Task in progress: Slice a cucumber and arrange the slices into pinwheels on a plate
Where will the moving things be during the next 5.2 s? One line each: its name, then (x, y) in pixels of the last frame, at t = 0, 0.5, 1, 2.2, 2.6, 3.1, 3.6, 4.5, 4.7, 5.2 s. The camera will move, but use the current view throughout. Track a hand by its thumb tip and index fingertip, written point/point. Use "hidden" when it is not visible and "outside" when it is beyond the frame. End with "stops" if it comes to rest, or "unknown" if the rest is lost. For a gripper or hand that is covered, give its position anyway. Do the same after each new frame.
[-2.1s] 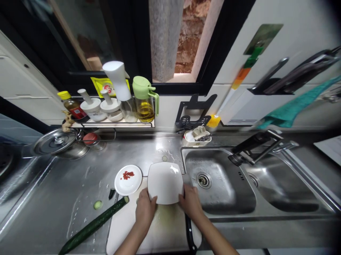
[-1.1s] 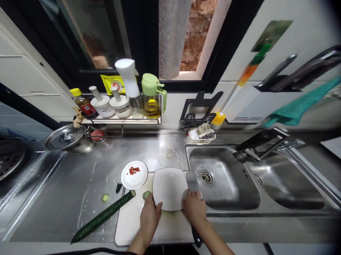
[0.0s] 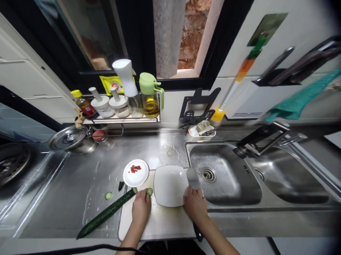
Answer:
thin cucumber slice: hidden (150, 191) (165, 192) (172, 184) (170, 174) stops
left hand: (146, 194)/(148, 189) (147, 193)/(149, 192) (162, 192)/(160, 194) (170, 183)/(170, 181) (168, 170)/(170, 172) (168, 166)/(168, 167) (168, 167)/(169, 167) (168, 168)/(169, 166) (163, 169)/(166, 166) (146, 194)/(147, 189)
right hand: (187, 196)/(189, 187) (188, 196)/(190, 187) (172, 193)/(168, 186) (177, 188)/(175, 188) (176, 177)/(172, 176) (174, 172)/(172, 173) (175, 174)/(172, 173) (174, 179)/(170, 176) (175, 180)/(171, 177) (178, 197)/(174, 195)

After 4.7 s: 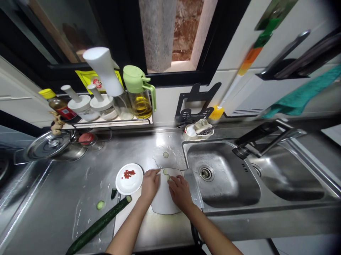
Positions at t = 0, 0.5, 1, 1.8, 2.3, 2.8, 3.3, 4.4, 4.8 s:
thin cucumber slice: hidden hidden (145, 199) (159, 202) (162, 200) (166, 197) (167, 182) (167, 177) (165, 175)
left hand: (158, 174)/(161, 170) (141, 203)/(142, 196) (141, 201)/(144, 196) (159, 202)/(160, 200) (160, 190)/(163, 201) (165, 197)/(165, 193) (163, 184)/(163, 184) (162, 176)/(164, 176) (161, 177)/(163, 174)
right hand: (171, 186)/(167, 182) (175, 204)/(171, 201) (175, 206)/(171, 202) (163, 202)/(160, 200) (164, 202)/(165, 203) (171, 199)/(168, 199) (173, 181)/(170, 181) (169, 171)/(168, 173) (169, 172)/(168, 173)

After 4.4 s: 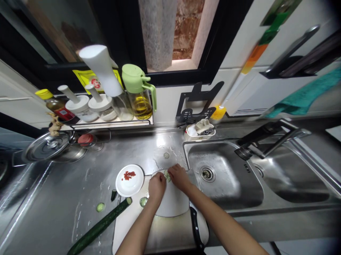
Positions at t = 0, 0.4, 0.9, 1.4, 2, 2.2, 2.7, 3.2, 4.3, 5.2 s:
thin cucumber slice: hidden hidden hidden hidden (145, 202) (144, 203) (157, 209) (164, 212) (178, 192) (181, 187)
left hand: (163, 177)/(165, 177) (162, 178)/(164, 176) (151, 187)/(153, 185) (141, 204)/(142, 197) (141, 204)/(144, 203) (141, 205)/(143, 205) (156, 210)/(154, 210) unknown
right hand: (170, 172)/(169, 174) (170, 173)/(169, 174) (177, 181)/(174, 181) (175, 212)/(172, 215) (174, 216)/(171, 220) (173, 215)/(169, 219) (162, 208)/(157, 204) (167, 211)/(165, 211) (186, 190)/(182, 191) (184, 186)/(184, 187)

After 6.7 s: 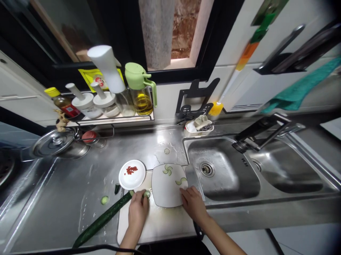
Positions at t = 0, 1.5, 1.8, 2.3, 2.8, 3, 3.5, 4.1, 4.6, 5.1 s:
thin cucumber slice: (147, 194) (157, 202) (160, 201) (171, 200) (175, 197) (176, 196) (176, 189) (182, 182) stops
left hand: (145, 196)/(146, 190) (152, 202)/(152, 204) (159, 197)/(159, 201) (170, 198)/(169, 196) (174, 198)/(175, 193) (173, 197)/(174, 192) (176, 188)/(175, 184) (178, 179)/(181, 175) (178, 177)/(182, 174) (178, 178)/(181, 177)
right hand: (184, 194)/(180, 190) (162, 203)/(156, 199) (166, 202)/(164, 204) (175, 203)/(173, 204) (179, 198)/(176, 197) (179, 196)/(177, 196) (182, 194)/(180, 193) (186, 186)/(183, 187) (186, 184)/(183, 185) (186, 183)/(184, 184)

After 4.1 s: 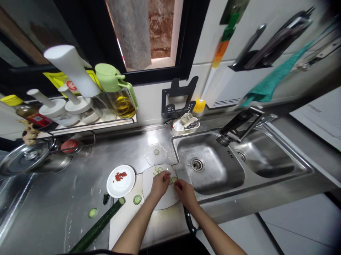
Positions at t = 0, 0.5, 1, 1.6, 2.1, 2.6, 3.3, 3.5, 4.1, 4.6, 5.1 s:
thin cucumber slice: hidden hidden hidden hidden hidden hidden (137, 198) (137, 199) (149, 203) (155, 202) (161, 197)
left hand: (168, 179)/(171, 175) (168, 177)/(172, 173) (168, 177)/(172, 177) (168, 177)/(172, 178) (136, 202)/(137, 195) (134, 202)/(135, 193) (134, 201)/(138, 195) (134, 201)/(137, 200) (148, 203)/(148, 202) (154, 192)/(156, 199) (159, 195)/(158, 193)
right hand: (177, 185)/(174, 186) (176, 183)/(173, 184) (176, 182)/(174, 183) (177, 188)/(174, 184) (175, 201)/(171, 200) (169, 208)/(165, 209) (168, 210)/(164, 212) (166, 209)/(163, 211) (154, 202)/(151, 203) (159, 201)/(158, 202) (166, 200)/(164, 199)

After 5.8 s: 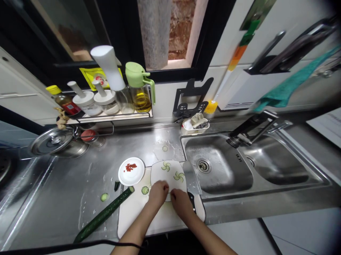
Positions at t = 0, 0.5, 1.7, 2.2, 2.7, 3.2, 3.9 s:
thin cucumber slice: hidden hidden hidden (146, 190) (147, 191) (159, 195) (166, 194)
left hand: (166, 189)/(168, 189) (166, 188)/(167, 188) (145, 192)/(147, 189) (142, 193)/(145, 191) (145, 192)/(147, 191) (159, 195)/(158, 196) (166, 191)/(167, 190)
right hand: (174, 194)/(171, 197) (174, 196)/(171, 197) (175, 202)/(170, 201) (173, 203)/(169, 205) (171, 202)/(166, 203) (163, 194)/(161, 193) (170, 194)/(168, 196)

